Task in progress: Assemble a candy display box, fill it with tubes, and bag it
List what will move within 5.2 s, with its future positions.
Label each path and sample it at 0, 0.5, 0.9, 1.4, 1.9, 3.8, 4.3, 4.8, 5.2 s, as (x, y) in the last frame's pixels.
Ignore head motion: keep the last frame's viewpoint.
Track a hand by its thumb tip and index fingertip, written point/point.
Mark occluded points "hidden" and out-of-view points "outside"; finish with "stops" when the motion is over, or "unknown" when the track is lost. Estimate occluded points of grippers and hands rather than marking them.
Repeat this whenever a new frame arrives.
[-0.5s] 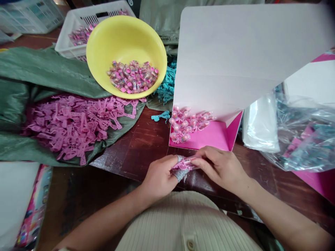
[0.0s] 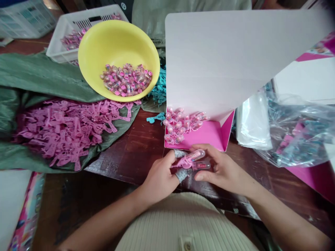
pink and white display box: (211, 96) (212, 97) (212, 96) (210, 97) (217, 91) (206, 84) (206, 84) (207, 85) (172, 108)
pink plastic toy gun: (185, 162) (190, 136) (188, 135) (184, 137) (185, 138) (185, 138) (185, 138) (185, 138) hidden
clear candy tube with pink cap: (197, 155) (198, 133) (194, 131) (188, 132) (194, 127) (194, 127) (194, 127) (194, 127) hidden
clear candy tube with pink cap: (202, 166) (182, 139) (182, 139) (182, 139) (182, 139) (182, 139) (182, 139) (182, 139) hidden
left hand: (189, 171)/(190, 160) (163, 125)/(163, 112) (166, 125)/(166, 114) (166, 127)/(166, 117) (162, 119)/(163, 109) (160, 117)/(169, 105) unknown
right hand: (194, 175)/(191, 153) (200, 137)/(200, 135) (195, 136)/(197, 134) (194, 136)/(193, 133) (195, 134)/(194, 127) (196, 109)/(194, 108) (219, 121)/(204, 113) (194, 129)/(199, 109) (171, 123)/(170, 95)

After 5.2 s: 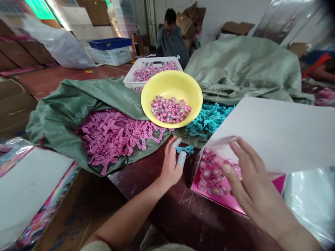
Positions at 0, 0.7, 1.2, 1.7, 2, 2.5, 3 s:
pink plastic toy gun: hidden hidden (148, 141) (159, 155) (159, 155) (155, 151) (158, 159)
clear candy tube with pink cap: hidden hidden (162, 136) (163, 150) (163, 150) (159, 142) (159, 149)
left hand: (184, 154)/(183, 140) (137, 141)/(138, 136) (141, 152)/(146, 144) (157, 156)/(161, 155) (154, 155)/(160, 157) (148, 154)/(152, 157) (162, 162)/(161, 161)
right hand: (217, 168)/(221, 142) (164, 121)/(163, 118) (160, 140)/(158, 137) (163, 153)/(156, 149) (162, 154)/(155, 150) (166, 122)/(170, 123) (170, 122)/(175, 117)

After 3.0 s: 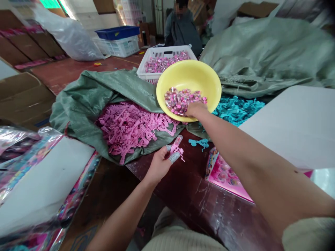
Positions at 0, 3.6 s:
pink and white display box: (264, 148) (304, 146)
left hand: (182, 153)/(179, 152) (224, 148)/(231, 140)
right hand: (185, 115)/(189, 110) (306, 167)/(289, 160)

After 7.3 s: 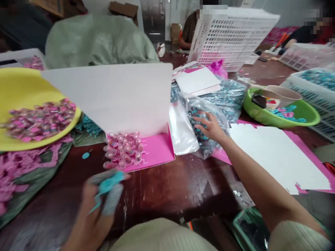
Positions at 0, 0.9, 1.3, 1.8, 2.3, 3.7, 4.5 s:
teal plastic toy gun: (108, 185) (167, 175) (169, 174) (168, 175) (168, 177) (167, 172) (168, 166)
clear candy tube with teal cap: hidden (185, 157) (182, 162) (179, 169) (179, 169) (176, 166) (172, 158)
left hand: (122, 181)/(124, 171) (170, 174)/(171, 177) (174, 172)/(174, 176) (171, 174)/(173, 177) (171, 176)/(174, 179) (163, 174)/(170, 171) (178, 173)/(176, 170)
right hand: (197, 126)/(195, 119) (185, 162)/(178, 156) (180, 168)/(179, 162) (181, 169)/(173, 164) (182, 173)/(172, 160) (187, 154)/(185, 161) (182, 176)/(178, 166)

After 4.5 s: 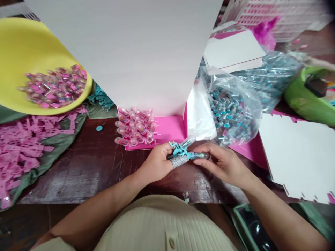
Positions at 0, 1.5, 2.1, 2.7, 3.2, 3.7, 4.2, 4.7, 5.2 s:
teal plastic toy gun: (180, 151) (160, 116) stops
clear candy tube with teal cap: (187, 144) (155, 112) (155, 111) (156, 109) stops
clear candy tube with teal cap: (200, 155) (163, 110) (163, 111) (166, 108) stops
teal plastic toy gun: hidden hidden hidden (95, 100) (161, 150) (183, 160) (182, 153) stops
clear candy tube with teal cap: hidden hidden hidden hidden (204, 128) (191, 159) (193, 151) (187, 145) (185, 141)
left hand: (192, 160)/(189, 156) (140, 125)/(153, 119) (98, 106)/(100, 99) (99, 106)/(100, 105) (156, 157)/(159, 145) (176, 164)/(188, 167) (172, 158)/(182, 157) (173, 154)/(180, 157) (186, 158)/(183, 154)
right hand: (196, 164)/(192, 153) (165, 114)/(168, 115) (164, 114)/(161, 107) (225, 116)/(224, 112) (205, 132)/(202, 124) (194, 164)/(184, 155) (189, 160)/(187, 147) (218, 121)/(218, 116) (203, 159)/(197, 148)

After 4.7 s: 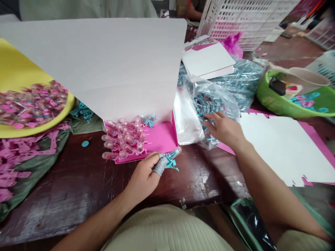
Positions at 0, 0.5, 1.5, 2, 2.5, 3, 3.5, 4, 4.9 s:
teal plastic toy gun: (170, 162) (171, 160) (171, 162) (173, 161) (163, 122) stops
clear candy tube with teal cap: (176, 152) (174, 148) (171, 147) (176, 155) (162, 117) (162, 116) (162, 118) stops
clear candy tube with teal cap: hidden (190, 157) (192, 160) (191, 153) hidden hidden hidden hidden (170, 116)
left hand: (164, 163)/(171, 165) (176, 165)/(173, 162) (176, 172)/(175, 166) (168, 166)/(169, 173) (109, 118)/(115, 114) (93, 122)/(90, 114) (95, 119)/(94, 110) unknown
right hand: (203, 125)/(203, 120) (191, 165)/(185, 155) (182, 170)/(176, 159) (183, 174)/(163, 148) (163, 122)/(167, 118) (164, 119)/(170, 118) (164, 123)/(167, 121) (166, 122)/(167, 114) (203, 118)/(205, 115)

